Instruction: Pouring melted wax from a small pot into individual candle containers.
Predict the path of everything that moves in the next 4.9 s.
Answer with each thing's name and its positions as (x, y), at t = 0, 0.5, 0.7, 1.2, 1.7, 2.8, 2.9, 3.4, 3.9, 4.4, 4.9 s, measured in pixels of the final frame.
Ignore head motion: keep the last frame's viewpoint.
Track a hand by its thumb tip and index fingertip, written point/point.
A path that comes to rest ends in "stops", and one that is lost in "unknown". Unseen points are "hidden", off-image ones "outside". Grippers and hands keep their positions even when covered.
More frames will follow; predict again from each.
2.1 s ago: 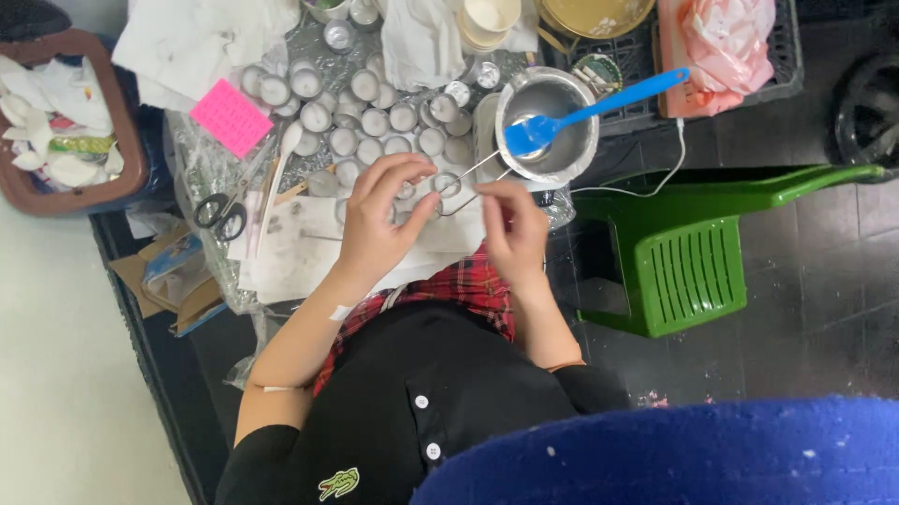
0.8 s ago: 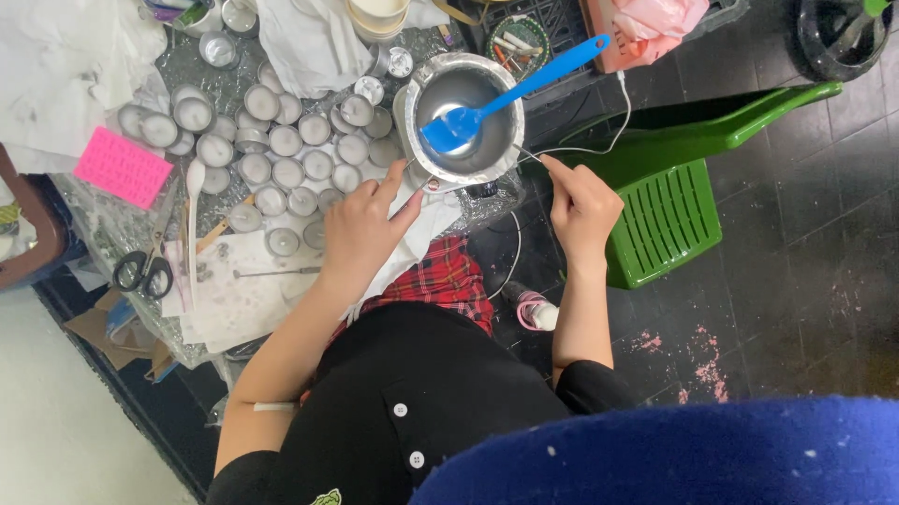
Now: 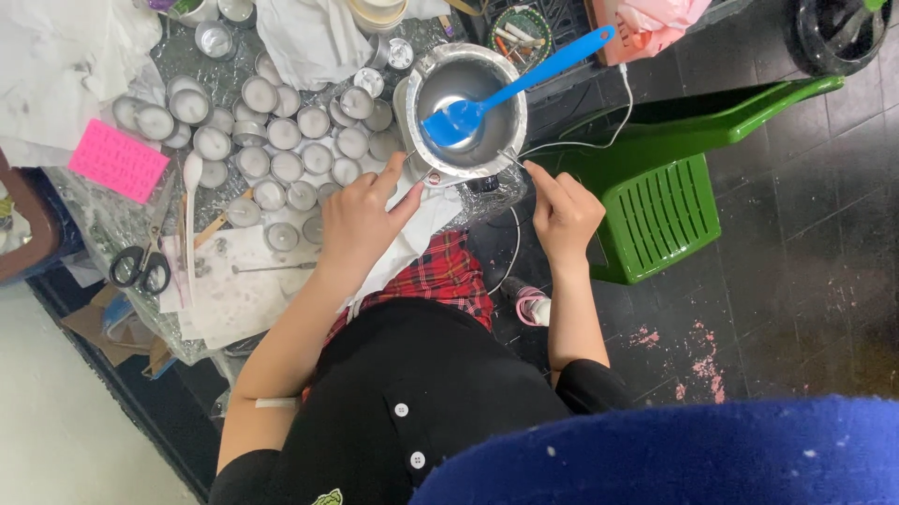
thin metal wax scraper tool: (514, 160) (519, 168) (512, 170) (500, 159) (508, 168) (502, 169) (501, 169) (489, 169) (489, 161) (494, 156) (508, 161)
right hand: (540, 179)/(531, 163) (544, 188)/(535, 172) (536, 191)/(528, 177) (524, 184)/(516, 168) (523, 194)/(521, 180) (512, 198)/(511, 182) (511, 198)/(511, 183) (501, 200)/(502, 184) (503, 191)/(502, 177) (521, 177)/(518, 168) (531, 173)/(531, 165)

